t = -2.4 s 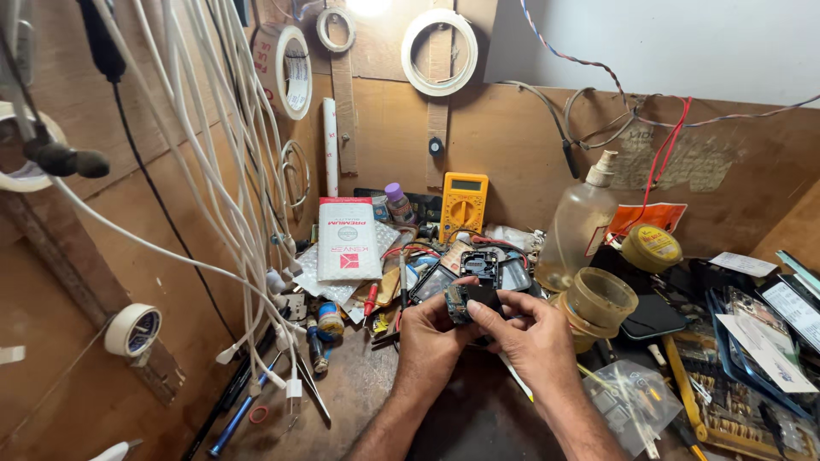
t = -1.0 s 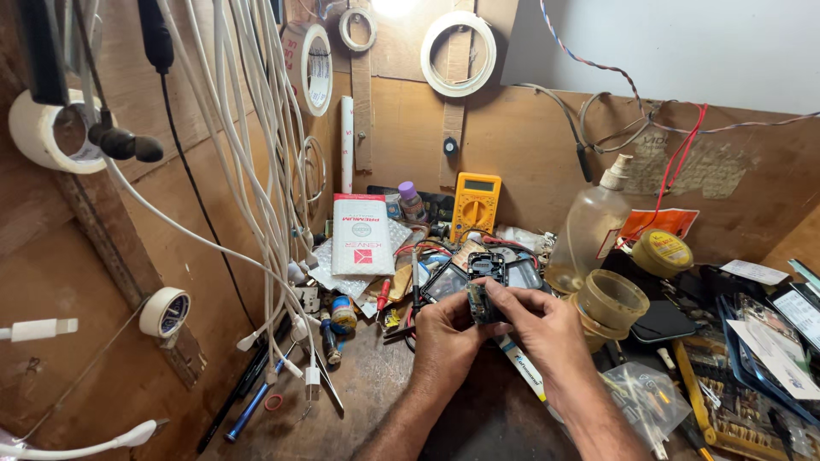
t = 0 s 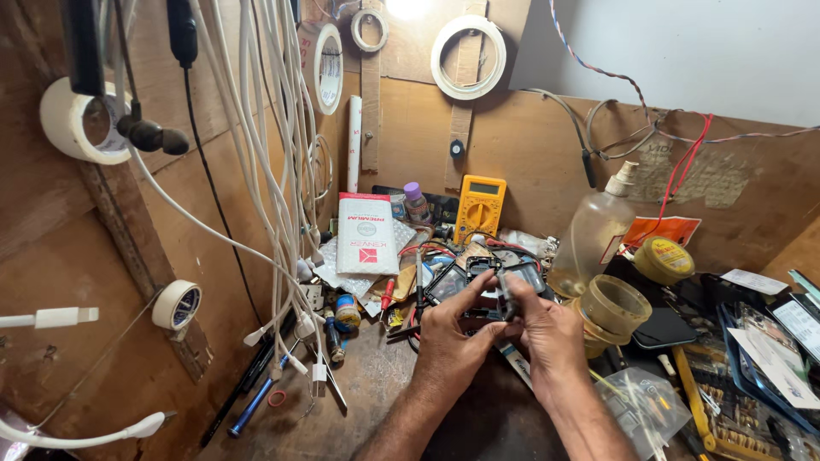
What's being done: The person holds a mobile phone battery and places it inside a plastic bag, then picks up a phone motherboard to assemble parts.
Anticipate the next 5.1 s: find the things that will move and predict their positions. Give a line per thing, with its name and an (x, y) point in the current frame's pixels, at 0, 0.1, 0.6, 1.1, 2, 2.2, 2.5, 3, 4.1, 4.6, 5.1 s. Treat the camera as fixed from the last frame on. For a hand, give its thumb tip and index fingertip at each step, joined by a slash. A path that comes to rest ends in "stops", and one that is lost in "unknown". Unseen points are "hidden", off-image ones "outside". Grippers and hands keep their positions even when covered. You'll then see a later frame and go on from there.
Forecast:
blue phone motherboard with screen: (505, 296) (510, 297) (528, 287) (530, 291) stops
left hand: (506, 324)/(492, 270) (507, 326)/(486, 270) (478, 289)/(484, 281) (491, 317)/(485, 274) (498, 320)/(490, 284) stops
right hand: (516, 285)/(503, 299) (536, 282)/(516, 289) (566, 278)/(521, 272) (573, 283)/(518, 275) (567, 281)/(512, 286) stops

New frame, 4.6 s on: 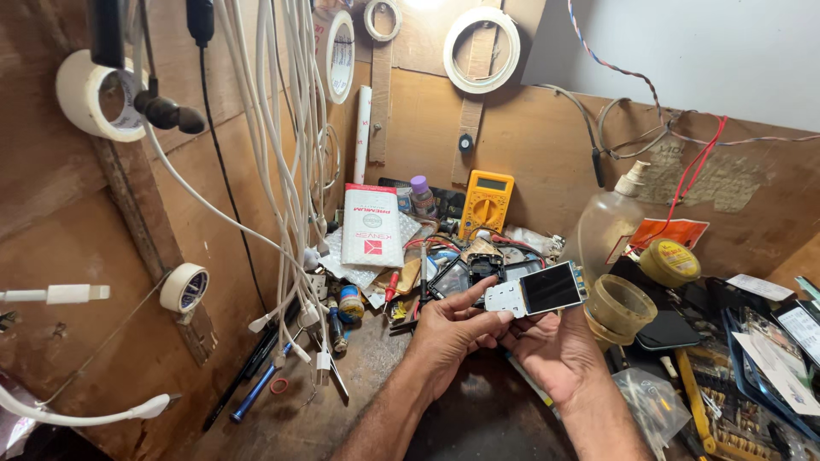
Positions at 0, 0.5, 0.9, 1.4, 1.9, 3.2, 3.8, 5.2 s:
blue phone motherboard with screen: (533, 291) (534, 292) (536, 291) (536, 292) (536, 293) (537, 296) (539, 296) (477, 307)
left hand: (504, 319)/(497, 281) (505, 318)/(497, 281) (506, 319)/(498, 282) (505, 320)/(498, 282) (506, 321)/(498, 283) (532, 330)/(508, 254) (525, 332)/(509, 260) (483, 324)/(453, 300)
right hand: (574, 285)/(517, 284) (569, 281)/(523, 282) (572, 284)/(519, 284) (571, 284)/(520, 283) (571, 283)/(519, 282) (579, 291)/(530, 276) (573, 287)/(530, 278) (572, 347)/(568, 331)

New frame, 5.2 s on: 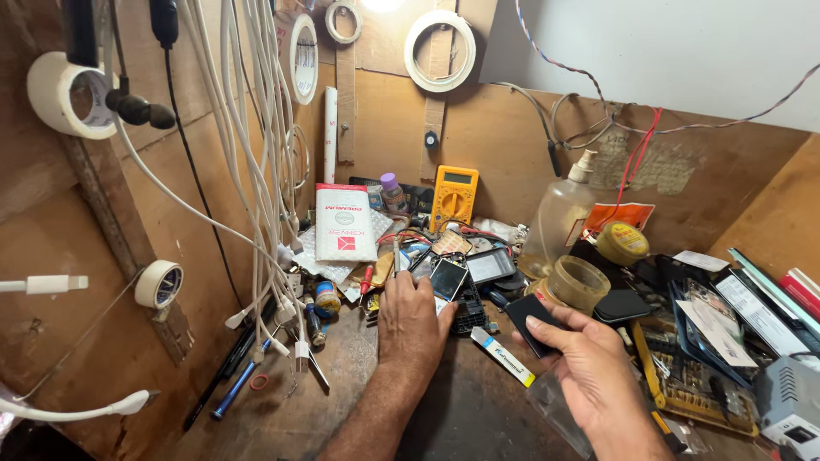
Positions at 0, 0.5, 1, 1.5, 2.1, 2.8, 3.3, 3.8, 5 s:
black phone battery: (534, 324) (627, 307) (619, 316) (543, 325) (521, 319) (500, 291) (500, 261) (466, 299) (493, 321)
blue phone motherboard with screen: (443, 286) (451, 309) stops
small clear plastic bag: (560, 410) (605, 395) (531, 316) (463, 292) (474, 296) (481, 295) (489, 272) (491, 270) (503, 299)
left hand: (454, 307)/(425, 286) (597, 382)/(552, 359) (516, 310)/(507, 299) (463, 295)/(459, 291) (477, 303)/(482, 298) (489, 300)/(492, 293) (442, 285)/(458, 271) (473, 298)/(474, 288) (480, 304)/(481, 298)
right hand: (534, 320)/(532, 307) (630, 302)/(628, 292) (648, 311)/(645, 308) (554, 322)/(551, 315) (529, 317)/(536, 316) (530, 284)/(529, 289) (522, 235)/(523, 238) (518, 219)/(520, 223) (508, 306)/(505, 296)

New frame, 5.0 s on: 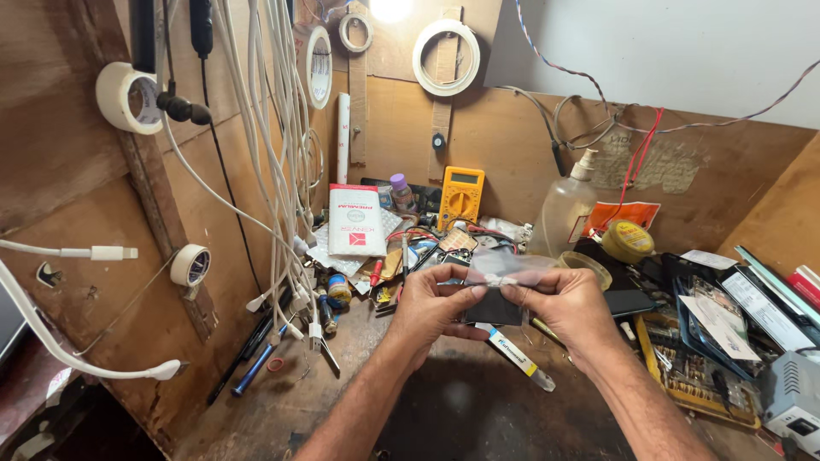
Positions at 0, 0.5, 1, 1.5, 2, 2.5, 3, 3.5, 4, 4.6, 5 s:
black phone battery: (493, 306) (494, 313) (481, 285) (492, 300) (488, 306) (491, 307) (480, 298) (568, 284) (620, 312) (612, 320) (607, 326)
blue phone motherboard with screen: (451, 266) (451, 266) (451, 266) (451, 266) (451, 266) (451, 266) (451, 266) (451, 266) (451, 266) (451, 271) (465, 242)
small clear plastic bag: (502, 286) (494, 312) (487, 285) (495, 291) (490, 300) (494, 302) (480, 298) (567, 280) (620, 311) (605, 314) (606, 324)
left hand: (480, 289)/(482, 284) (466, 296)/(477, 290) (468, 289)/(465, 272) (475, 291)/(472, 286) (472, 293)/(469, 280) (465, 311)/(485, 274) (461, 302)/(465, 294) (481, 294)/(485, 289) (495, 291)/(501, 277) (458, 295)/(436, 270) (466, 266)/(452, 231)
right hand: (507, 293)/(504, 284) (528, 314)/(504, 298) (532, 273)/(524, 275) (497, 285)/(496, 285) (503, 283)/(500, 286) (502, 280)/(499, 284) (477, 305)/(478, 288) (581, 286)/(580, 283) (633, 310)/(637, 307) (583, 307)/(600, 294) (484, 345)/(498, 322)

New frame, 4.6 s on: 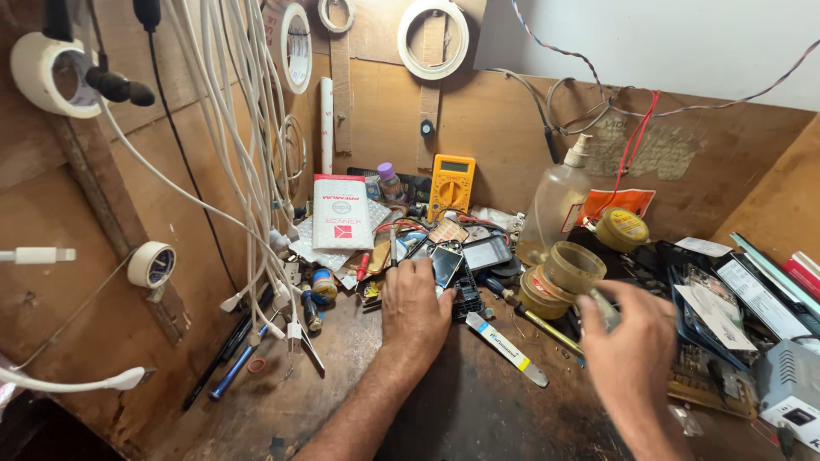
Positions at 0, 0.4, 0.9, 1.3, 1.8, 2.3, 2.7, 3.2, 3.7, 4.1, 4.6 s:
blue phone motherboard with screen: (441, 274) (455, 247) (451, 239) (454, 242) (459, 234) (461, 237) (460, 243) (462, 245) (463, 248) (460, 248) (463, 255)
left hand: (451, 293)/(427, 267) (459, 263)/(444, 226) (436, 248)/(449, 231) (440, 252)/(447, 234) (444, 252)/(450, 233) (446, 252)/(451, 236) (446, 254)/(452, 243) (452, 260)/(458, 248) (454, 262)/(460, 249) (451, 261)/(457, 250) (453, 269)/(457, 253)
right hand: (582, 304)/(600, 290) (479, 346)/(494, 321) (483, 334)/(491, 313) (491, 297)/(497, 287) (479, 282)/(480, 275) (479, 288)/(478, 279) (477, 292)/(478, 283) (478, 292)/(478, 286) (483, 289)/(482, 286) stops

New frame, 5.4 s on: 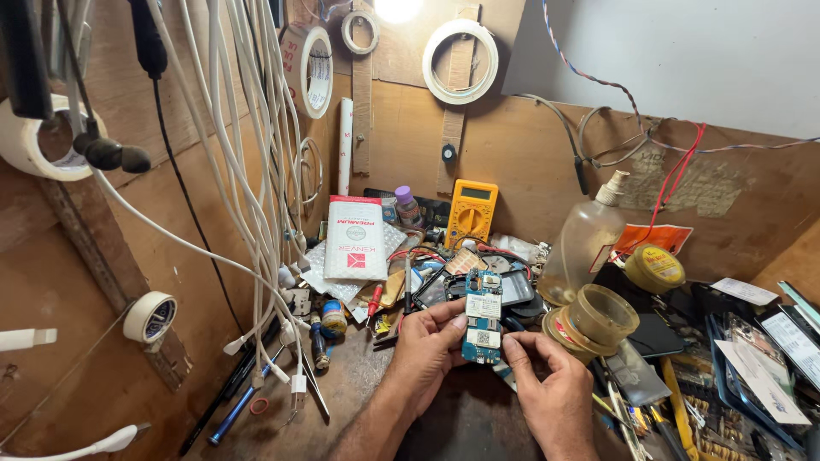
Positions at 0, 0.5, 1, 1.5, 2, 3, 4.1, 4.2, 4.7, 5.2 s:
blue phone motherboard with screen: (483, 318) (484, 317) (484, 317) (487, 316) (477, 307) (457, 308) (455, 319) (464, 332) (456, 370) (445, 396)
black phone housing: hidden hidden hidden hidden hidden (486, 326) (485, 320) (480, 320) (460, 313) (460, 313)
left hand: (467, 316)/(479, 301) (470, 319)/(480, 303) (467, 317)/(479, 302) (470, 318)/(480, 300) (467, 311)/(469, 291) (448, 304)/(453, 299) (440, 308)/(444, 297) (452, 323)/(457, 316) (454, 379)/(429, 362) (534, 395)/(533, 338)
right hand: (508, 343)/(509, 340) (507, 344)/(508, 341) (506, 344)/(506, 343) (502, 346)/(504, 349) (508, 344)/(507, 350) (493, 352)/(499, 340) (490, 359)/(496, 331) (498, 355)/(503, 333) (511, 348)/(513, 339) (549, 373)/(553, 349)

